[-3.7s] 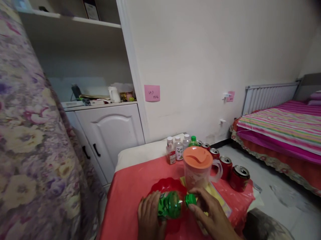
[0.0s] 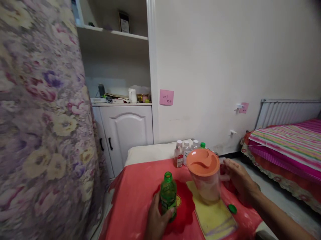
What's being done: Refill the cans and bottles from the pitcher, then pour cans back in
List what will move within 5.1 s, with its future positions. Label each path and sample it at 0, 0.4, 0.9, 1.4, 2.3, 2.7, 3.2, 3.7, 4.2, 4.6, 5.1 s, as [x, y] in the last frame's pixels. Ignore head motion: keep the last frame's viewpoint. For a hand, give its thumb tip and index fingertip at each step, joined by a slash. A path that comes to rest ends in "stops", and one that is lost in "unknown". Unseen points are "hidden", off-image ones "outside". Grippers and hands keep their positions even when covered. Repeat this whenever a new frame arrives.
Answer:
clear pitcher with orange lid: hidden [208, 177] [200, 171] [200, 169] [198, 167] [198, 167] stops
left hand: [172, 208]/[165, 190] [172, 210]/[167, 191] [172, 212]/[167, 192] [173, 214]/[169, 193] [173, 213]/[170, 193] stops

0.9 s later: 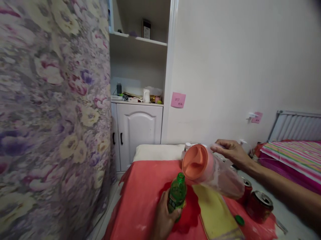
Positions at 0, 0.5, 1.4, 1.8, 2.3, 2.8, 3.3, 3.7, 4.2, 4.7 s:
clear pitcher with orange lid: [213, 171] [213, 170] [212, 167] [212, 167] [212, 166] stops
right hand: [211, 146]/[217, 154] [208, 148]/[217, 153] [205, 148]/[211, 152] [204, 147]/[211, 151] [204, 147]/[211, 151] stops

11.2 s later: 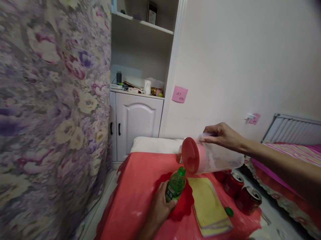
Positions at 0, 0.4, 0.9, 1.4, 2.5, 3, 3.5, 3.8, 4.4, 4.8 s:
green plastic bottle: [176, 186] [176, 186] [175, 186] [175, 186] [171, 184] [170, 182] [170, 181] [172, 182] [172, 184] [173, 186]
green bottle cap: [229, 211] [229, 211] [229, 211] [229, 211] [229, 211] [229, 211] [230, 207] [232, 206] [229, 209] [236, 213]
clear pitcher with orange lid: [212, 156] [211, 156] [212, 156] [211, 157] [213, 174] stops
left hand: [174, 202]/[174, 182] [175, 201]/[174, 182] [175, 201]/[174, 183] [175, 201]/[175, 184] [174, 195]/[169, 178] stops
right hand: [200, 140]/[206, 143] [199, 140]/[204, 142] [200, 140]/[204, 143] [200, 140]/[204, 143] [235, 166]/[233, 175] [232, 173]/[228, 175] [232, 208]/[230, 200] [230, 210]/[228, 204] [228, 210]/[226, 205] [229, 214]/[228, 210]

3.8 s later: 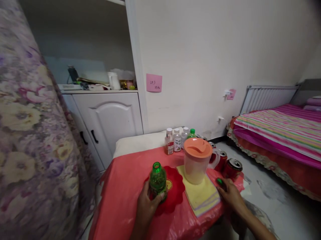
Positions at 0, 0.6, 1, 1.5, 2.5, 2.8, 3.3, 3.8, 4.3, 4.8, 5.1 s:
green bottle cap: [219, 181] [216, 185] [222, 189] [170, 173] [158, 170] [157, 171] [159, 168] stops
right hand: [218, 185]/[216, 181] [216, 186]/[214, 182] [217, 191]/[216, 186] [173, 178]/[165, 170] [165, 171]/[154, 176] [161, 171]/[153, 175] [154, 175]/[163, 167] [160, 174]/[157, 169] [160, 173]/[159, 167] [158, 176]/[155, 169] [159, 176]/[153, 167]

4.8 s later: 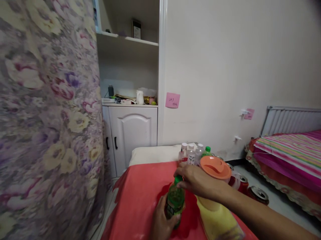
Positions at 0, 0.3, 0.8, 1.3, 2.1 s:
green plastic bottle: [175, 201] [175, 200] [175, 201] [183, 175] [195, 162]
green bottle cap: [178, 179] [178, 179] [178, 181] [187, 155] [197, 147]
left hand: [177, 215]/[173, 194] [176, 216]/[172, 195] [176, 214]/[172, 192] [172, 205]/[165, 188] [171, 209]/[168, 195]
right hand: [178, 187]/[175, 180] [179, 187]/[174, 178] [179, 191]/[172, 179] [187, 161]/[182, 158] [195, 151]/[195, 149]

